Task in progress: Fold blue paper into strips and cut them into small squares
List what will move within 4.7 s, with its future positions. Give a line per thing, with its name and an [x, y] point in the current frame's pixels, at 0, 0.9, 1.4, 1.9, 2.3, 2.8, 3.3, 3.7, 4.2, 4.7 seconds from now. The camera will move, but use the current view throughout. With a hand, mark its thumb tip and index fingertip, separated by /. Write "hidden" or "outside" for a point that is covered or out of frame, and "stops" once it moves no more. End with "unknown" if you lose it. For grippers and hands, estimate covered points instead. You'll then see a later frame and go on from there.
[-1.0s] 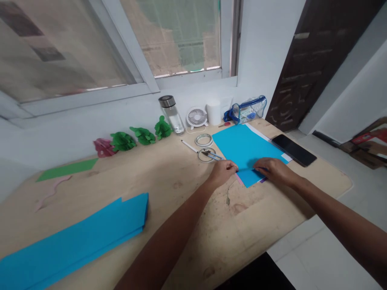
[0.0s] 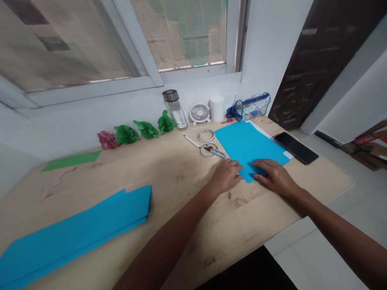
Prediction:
left hand: [239, 175]/[244, 172] [238, 175]/[238, 177] [241, 175]/[240, 174] [241, 167]/[242, 168] [242, 167]/[243, 161] [241, 164]/[243, 164] [240, 166]/[242, 168] [237, 172]/[238, 174] [234, 173]/[236, 175] [239, 165]/[241, 167]
right hand: [255, 175]/[252, 166] [251, 176]/[249, 172] [251, 173]/[253, 175] [251, 172]/[249, 171] [252, 167]/[251, 171] [249, 170]/[251, 176] [251, 170]/[255, 179] [250, 170]/[249, 177] [245, 178]/[243, 175] [246, 171]/[246, 172]

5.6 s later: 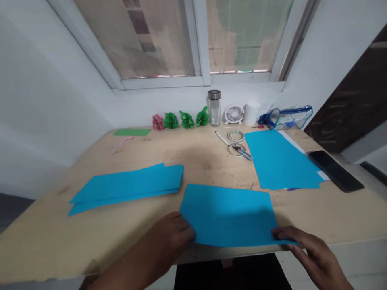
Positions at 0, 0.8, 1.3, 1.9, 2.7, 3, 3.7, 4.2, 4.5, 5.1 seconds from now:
blue paper sheet: [230, 216] [231, 220] [227, 217] [226, 216] [227, 216] [226, 218] [226, 218] [227, 220] [227, 221] [203, 185]
right hand: [289, 246]/[279, 234] [276, 214]/[279, 215] [244, 234]/[234, 216] [241, 233]/[234, 215] [250, 257]/[236, 238] [290, 258]/[277, 235] [239, 260]/[230, 233] [238, 258]/[230, 233] [236, 254]/[229, 231] [247, 194]/[249, 200]

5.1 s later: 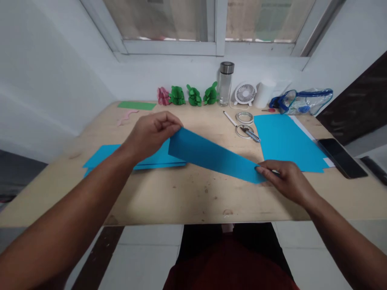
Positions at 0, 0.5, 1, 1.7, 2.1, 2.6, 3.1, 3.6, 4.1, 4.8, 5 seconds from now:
blue paper sheet: [216, 156] [209, 149] [145, 154] [133, 143] stops
blue paper sheet: [287, 142] [287, 142] [287, 142] [287, 142] [287, 142] [287, 142] [288, 139] [293, 143] [224, 193] [221, 191] [222, 187]
left hand: [179, 127]/[179, 128] [179, 120]/[179, 120] [132, 136]/[128, 134] [145, 156]/[154, 149] [213, 155]/[219, 155] [262, 153]/[258, 155] [269, 152]/[264, 153] [266, 138]/[266, 141] [185, 203]/[198, 200] [214, 219]/[219, 192] [214, 216]/[219, 189]
right hand: [258, 170]/[258, 176] [249, 143]/[254, 156] [268, 146]/[266, 148] [275, 159]/[275, 150] [269, 166]/[268, 161] [276, 169]/[272, 166] [274, 167]/[274, 165] [323, 184]/[314, 173] [265, 212]/[256, 212] [248, 202]/[243, 183] [237, 205]/[229, 189]

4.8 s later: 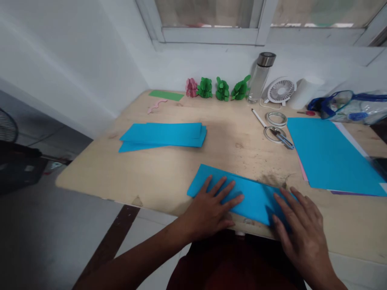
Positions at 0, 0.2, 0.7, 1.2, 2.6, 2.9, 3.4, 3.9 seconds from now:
blue paper sheet: [245, 197] [246, 193] [245, 194] [243, 192] [238, 178] [234, 165] [249, 150] [253, 156]
left hand: [234, 226]/[243, 198] [234, 222]/[243, 195] [234, 221]/[243, 194] [236, 225]/[242, 195] [230, 196]/[235, 179] [230, 178]/[230, 174] [237, 158]/[243, 153] [250, 188]/[253, 167]
right hand: [277, 218]/[276, 196] [262, 217]/[256, 198] [260, 218]/[255, 200] [244, 220]/[239, 203] [252, 209]/[246, 192] [253, 187]/[249, 174] [278, 164]/[270, 152] [260, 183]/[257, 166]

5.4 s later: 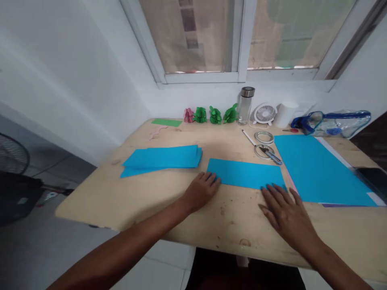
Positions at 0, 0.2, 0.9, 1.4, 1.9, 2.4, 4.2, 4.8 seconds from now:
blue paper sheet: [245, 175] [245, 175] [245, 164] [167, 157] [160, 155] [160, 150] stops
left hand: [216, 188]/[221, 181] [217, 189]/[222, 183] [218, 159]/[218, 162] [130, 169]/[139, 166] [161, 171]/[166, 163] [179, 170]/[185, 162] [245, 189]/[277, 174] [295, 216]/[307, 221]
right hand: [261, 208]/[259, 190] [236, 201]/[234, 185] [259, 214]/[257, 191] [256, 210]/[254, 191] [255, 211]/[253, 191] [271, 179]/[270, 164] [248, 140]/[251, 134] [298, 176]/[302, 168]

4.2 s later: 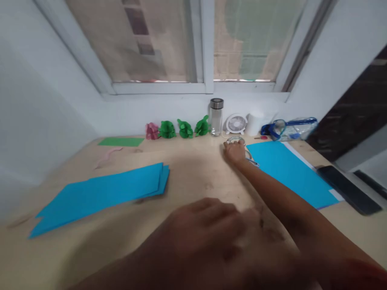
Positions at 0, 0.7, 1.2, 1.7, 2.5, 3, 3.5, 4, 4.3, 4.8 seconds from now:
blue paper sheet: [290, 171] [290, 171] [290, 171] [289, 175] [292, 175] [291, 175] [291, 175] [292, 174] [298, 187] [247, 243]
blue utility knife: [253, 162] [253, 162] [253, 162] [253, 162] [243, 158] stops
left hand: [230, 255]/[269, 228] [297, 273]/[308, 269] unknown
right hand: [225, 154]/[226, 147] [277, 186]/[279, 177] [274, 188]/[276, 183] [271, 187]/[276, 187] [271, 183]/[276, 188] [275, 187]/[278, 189] [285, 199]/[280, 193] [299, 209]/[290, 192] [328, 222]/[315, 217] [294, 256]/[287, 265]

